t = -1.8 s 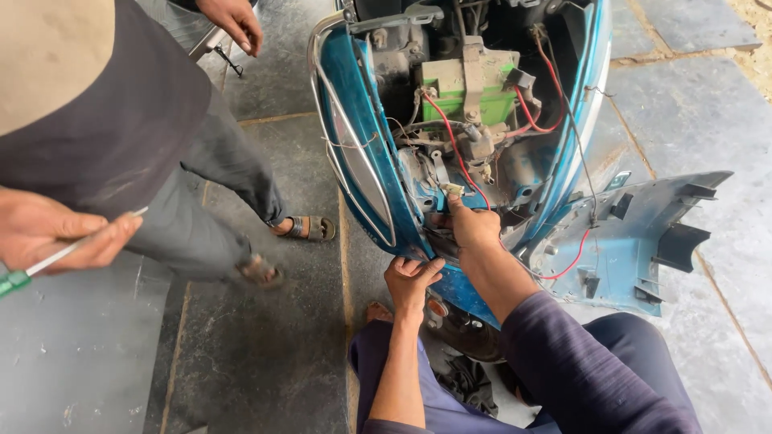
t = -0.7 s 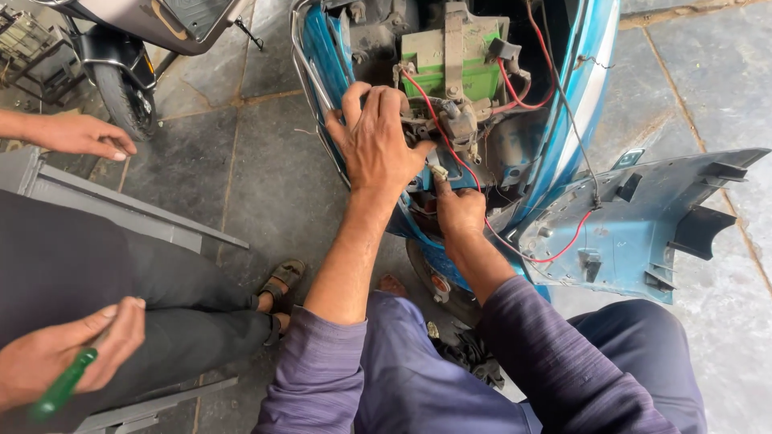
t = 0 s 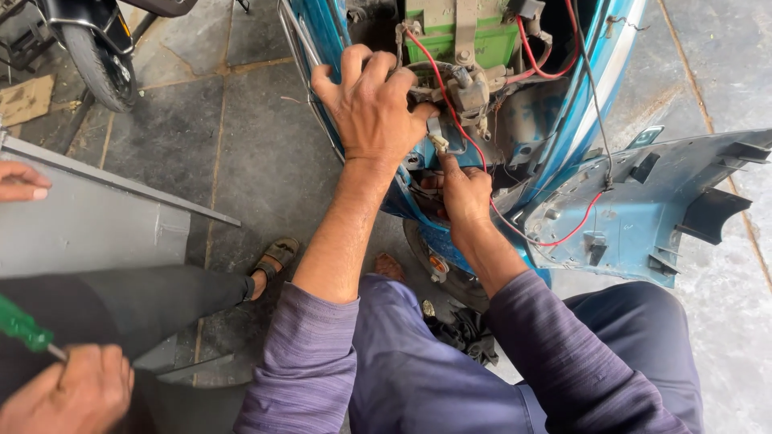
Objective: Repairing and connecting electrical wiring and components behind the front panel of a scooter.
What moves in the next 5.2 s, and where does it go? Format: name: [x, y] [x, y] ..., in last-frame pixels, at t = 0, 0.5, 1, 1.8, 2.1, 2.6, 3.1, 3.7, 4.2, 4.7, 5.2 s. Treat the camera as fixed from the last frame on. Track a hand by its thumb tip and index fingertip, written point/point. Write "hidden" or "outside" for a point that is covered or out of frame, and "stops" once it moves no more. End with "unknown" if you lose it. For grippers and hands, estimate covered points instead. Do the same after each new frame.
left hand: [431, 100]/[411, 81] [433, 102]/[407, 82] [425, 102]/[407, 84] [408, 96]/[407, 87] [413, 102]/[407, 90] [430, 105]/[410, 83] [426, 108]/[410, 88] [411, 103]/[407, 93] [416, 103]/[409, 93] [421, 105]/[410, 90] [421, 106]/[410, 91]

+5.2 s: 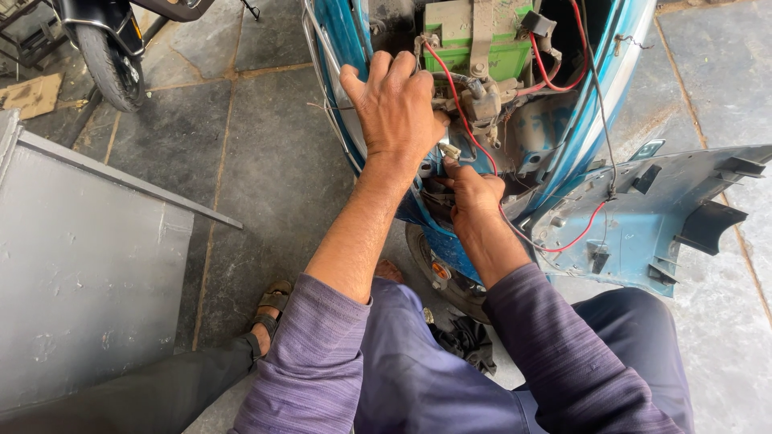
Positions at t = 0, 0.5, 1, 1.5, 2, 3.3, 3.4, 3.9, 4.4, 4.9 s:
left hand: [437, 111]/[427, 96] [441, 114]/[427, 95] [419, 178]/[356, 151] [429, 183]/[380, 152] [417, 183]/[354, 153] [441, 91]/[434, 66] [434, 90]/[425, 70] [453, 117]/[440, 79] [463, 111]/[443, 82] [461, 109]/[441, 85]

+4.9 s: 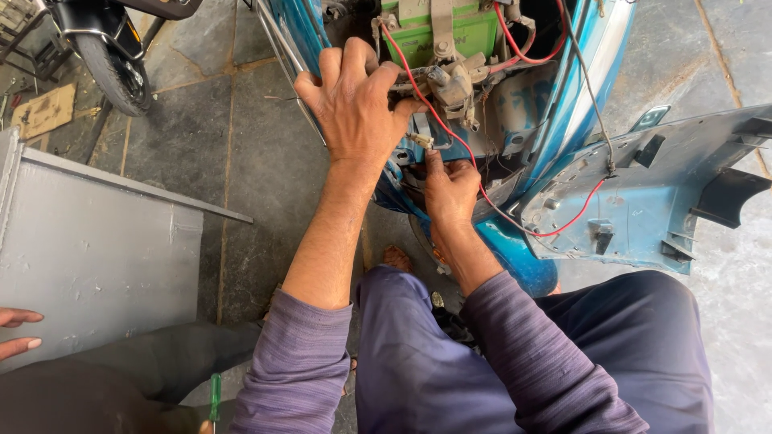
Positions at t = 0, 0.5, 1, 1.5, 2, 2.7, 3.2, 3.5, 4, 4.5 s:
left hand: [423, 102]/[397, 79] [404, 91]/[391, 83] [397, 94]/[389, 97] [412, 103]/[392, 92] [412, 108]/[391, 88] [405, 99]/[390, 82] [402, 97]/[391, 96] [393, 97]/[390, 97] [404, 98]/[390, 96] [396, 99]/[390, 97]

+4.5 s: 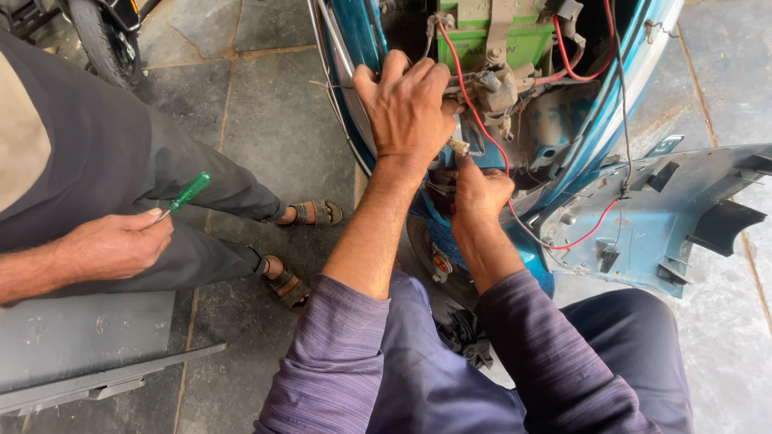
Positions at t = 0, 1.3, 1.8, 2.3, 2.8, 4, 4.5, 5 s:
flat silver metal strip: [457, 133] [456, 132] [457, 131] [458, 133] [461, 132] [459, 128] [511, 260] [529, 322]
left hand: [443, 92]/[442, 89] [443, 91]/[441, 91] [438, 94]/[439, 93] [441, 93]/[441, 95] [439, 95]/[440, 96] [447, 122]/[447, 76] [437, 265]/[423, 256] [455, 230]/[461, 220]
right hand: [462, 149]/[461, 168] [463, 151]/[463, 168] [464, 153]/[463, 171] [463, 155]/[463, 170] [464, 153]/[461, 166] [466, 159]/[464, 167] [539, 284]/[535, 279] [556, 343]/[557, 334]

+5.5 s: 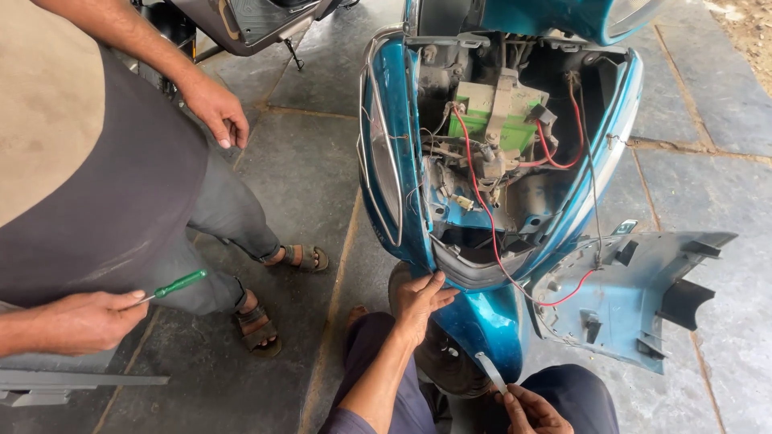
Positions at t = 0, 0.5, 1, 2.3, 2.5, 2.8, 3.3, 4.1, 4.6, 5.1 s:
flat silver metal strip: [491, 371] [488, 373] [491, 373] [493, 372] [493, 369] [491, 369] [489, 371] [488, 368] [489, 368] [479, 343]
left hand: [440, 274]/[447, 273] [441, 274]/[448, 276] [425, 268]/[431, 269] stops
right hand: [509, 394]/[513, 390] [508, 396]/[512, 392] [507, 397]/[511, 392] [508, 393]/[513, 387] [508, 388]/[511, 384] [508, 388]/[511, 383] [506, 390]/[509, 385] [504, 386]/[509, 382] [506, 387]/[509, 382] [484, 362]/[480, 349]

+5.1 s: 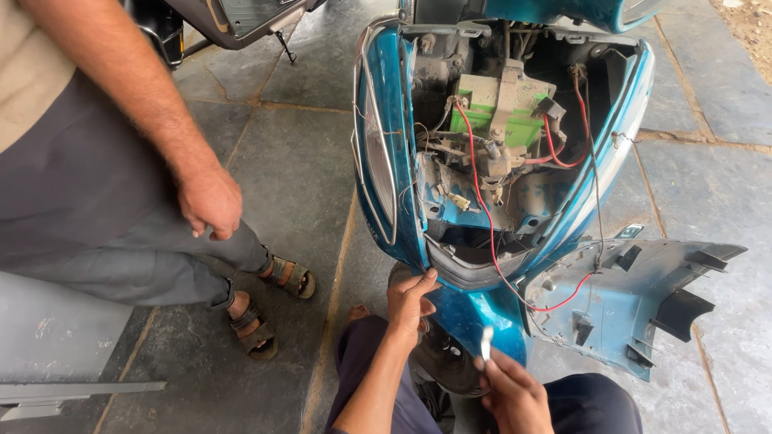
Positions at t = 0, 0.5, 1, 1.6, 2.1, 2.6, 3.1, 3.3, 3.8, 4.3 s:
flat silver metal strip: [486, 345] [464, 223] [458, 188] [455, 181] [454, 180] [455, 180] [454, 181] [453, 177] [454, 189] [453, 184]
right hand: [492, 365]/[487, 352] [471, 240]/[468, 238] [461, 205]/[457, 213] [452, 203]/[453, 206] [451, 203]/[455, 206] [452, 206]/[455, 222] [456, 206]/[461, 209] [453, 205]/[460, 196] [454, 226]/[463, 197] [448, 204]/[459, 194]

